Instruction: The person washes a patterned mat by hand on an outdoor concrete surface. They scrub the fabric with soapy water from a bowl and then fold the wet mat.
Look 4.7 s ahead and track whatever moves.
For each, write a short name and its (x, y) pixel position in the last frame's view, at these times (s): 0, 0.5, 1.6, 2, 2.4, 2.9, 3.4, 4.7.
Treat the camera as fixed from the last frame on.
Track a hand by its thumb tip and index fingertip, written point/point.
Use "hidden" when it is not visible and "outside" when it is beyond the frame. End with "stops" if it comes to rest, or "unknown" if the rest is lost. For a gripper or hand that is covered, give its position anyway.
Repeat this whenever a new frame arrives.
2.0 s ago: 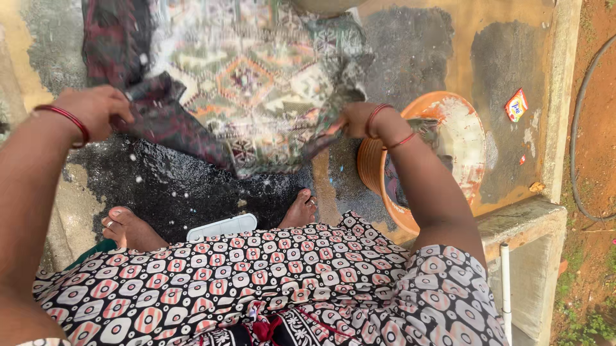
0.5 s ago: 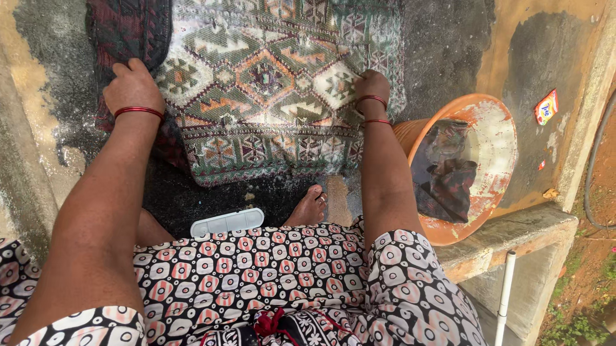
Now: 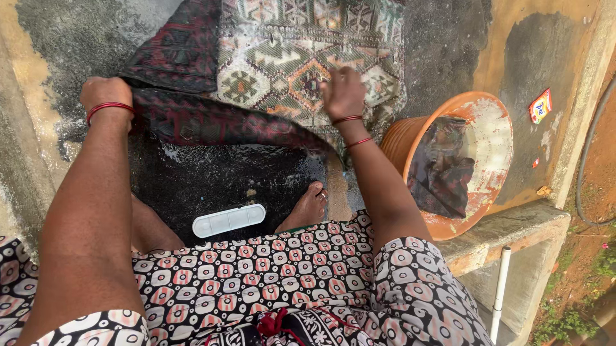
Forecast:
green patterned mat: (298, 83) (285, 86) (260, 85) stops
left hand: (111, 86)/(112, 83) (73, 28)/(71, 42) (243, 69)/(245, 79) (244, 60)/(255, 81) (248, 49)/(261, 60) (198, 142)/(163, 82) (199, 161)/(167, 92) (200, 161)/(163, 92)
right hand: (323, 86)/(331, 71) (237, 147)/(240, 116) unknown

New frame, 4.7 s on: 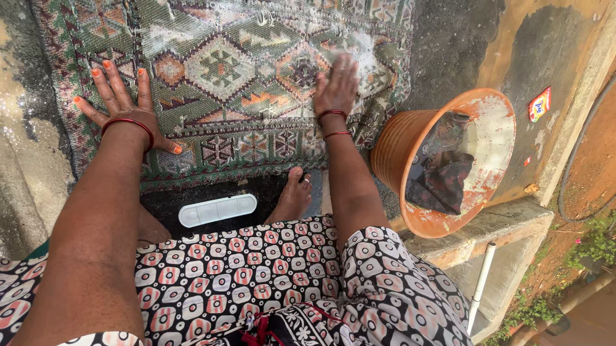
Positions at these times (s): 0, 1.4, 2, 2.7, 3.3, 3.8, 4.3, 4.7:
left hand: (180, 151)/(137, 70) (179, 155)/(138, 73) (171, 153)/(136, 73) (96, 113)/(38, 73) unknown
right hand: (309, 72)/(330, 53) (318, 52)/(339, 37) (290, 53)/(306, 32) (201, 85)/(203, 43) outside (180, 31)/(180, 26) (274, 141)/(272, 134) (288, 116)/(288, 106)

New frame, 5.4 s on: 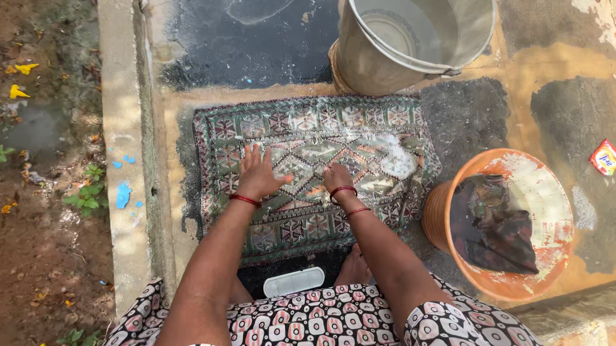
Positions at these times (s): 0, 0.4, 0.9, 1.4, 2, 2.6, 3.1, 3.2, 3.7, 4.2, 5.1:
blue soap piece: (122, 195) (122, 195) (122, 195) (122, 195) (122, 195) (122, 195) (122, 195) (122, 195) (122, 195) (122, 195) (161, 109)
left hand: (294, 177)/(268, 143) (280, 214)/(261, 165) (280, 209)/(265, 154) (282, 205)/(272, 153) (284, 200)/(276, 151) (284, 200)/(275, 150) (282, 200)/(273, 148) (282, 199)/(274, 149) (281, 200)/(273, 150) (281, 199)/(272, 149) (163, 147)/(152, 146)
right hand: (324, 166)/(329, 165) (268, 171)/(271, 149) (302, 143)/(319, 126) (353, 133)/(371, 123) (371, 162)/(392, 153) (369, 157)/(388, 149) (345, 172)/(354, 155) (370, 156)/(388, 147) (309, 146)/(314, 129) (310, 172)/(333, 161) (311, 171)/(332, 159)

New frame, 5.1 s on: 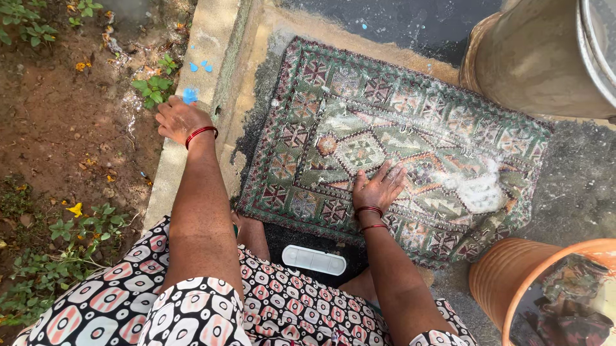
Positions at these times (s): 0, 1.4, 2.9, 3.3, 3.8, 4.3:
left hand: (191, 107)/(179, 104) (331, 199)/(325, 147) (330, 207)/(323, 149) (333, 207)/(329, 144) (333, 207)/(329, 145) (327, 205)/(329, 145)
right hand: (362, 171)/(390, 161) (393, 165)/(413, 156) (329, 151)/(338, 127) (467, 165)/(493, 163) (393, 185)/(395, 168) (326, 192)/(334, 163)

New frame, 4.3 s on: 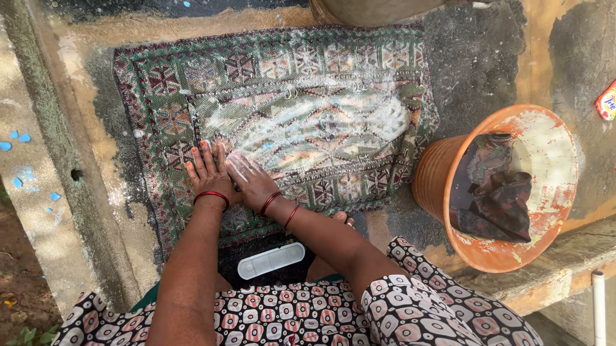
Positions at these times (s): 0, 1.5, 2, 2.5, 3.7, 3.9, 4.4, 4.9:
green patterned mat: (279, 130) (279, 130) (279, 130) (279, 130) (281, 129) (302, 127) (258, 134) (268, 133)
blue soap piece: hidden (237, 172) (233, 158) (151, 146) (9, 162) stops
left hand: (250, 201)/(219, 143) (243, 182)/(232, 164) (236, 154)/(236, 148) (149, 140)/(156, 137) (199, 153)/(154, 156) (198, 146)/(179, 134) (121, 145)/(117, 134) (266, 203)/(240, 149)
right hand: (243, 189)/(234, 159) (249, 175)/(248, 160) (248, 158)/(245, 153) (247, 150)/(247, 147) (325, 116)/(353, 102) (234, 157)/(236, 130) (292, 139)/(311, 116) (371, 114)/(393, 104)

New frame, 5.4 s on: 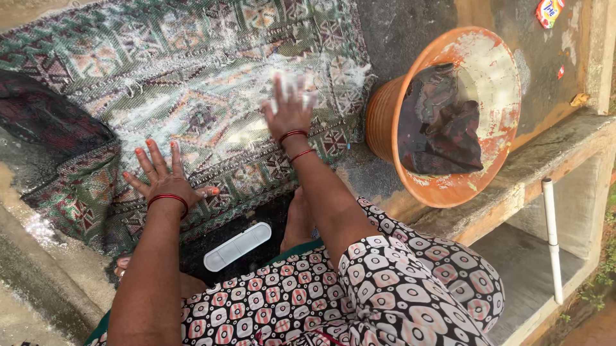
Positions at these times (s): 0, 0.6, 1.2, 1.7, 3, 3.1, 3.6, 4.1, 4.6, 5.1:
green patterned mat: (197, 115) (161, 125) (146, 117) (146, 121) (141, 130) (140, 128) (191, 118) (183, 103) (187, 118) (160, 130)
left hand: (218, 192)/(173, 143) (203, 193)/(171, 149) (211, 189)/(173, 138) (211, 192)/(171, 139) (204, 205)/(171, 152) (205, 207)/(169, 145) (209, 202)/(170, 143) (195, 185)/(197, 179) (165, 171)/(159, 177) (189, 174)/(152, 133)
right hand: (264, 109)/(277, 84) (177, 161)/(163, 139) (203, 134)/(209, 98) (187, 169)/(176, 131) (147, 136)/(132, 106) (157, 116)/(139, 87) (318, 103)/(326, 95) (200, 124)/(189, 95) (152, 158)/(133, 132) (166, 109)/(170, 76)

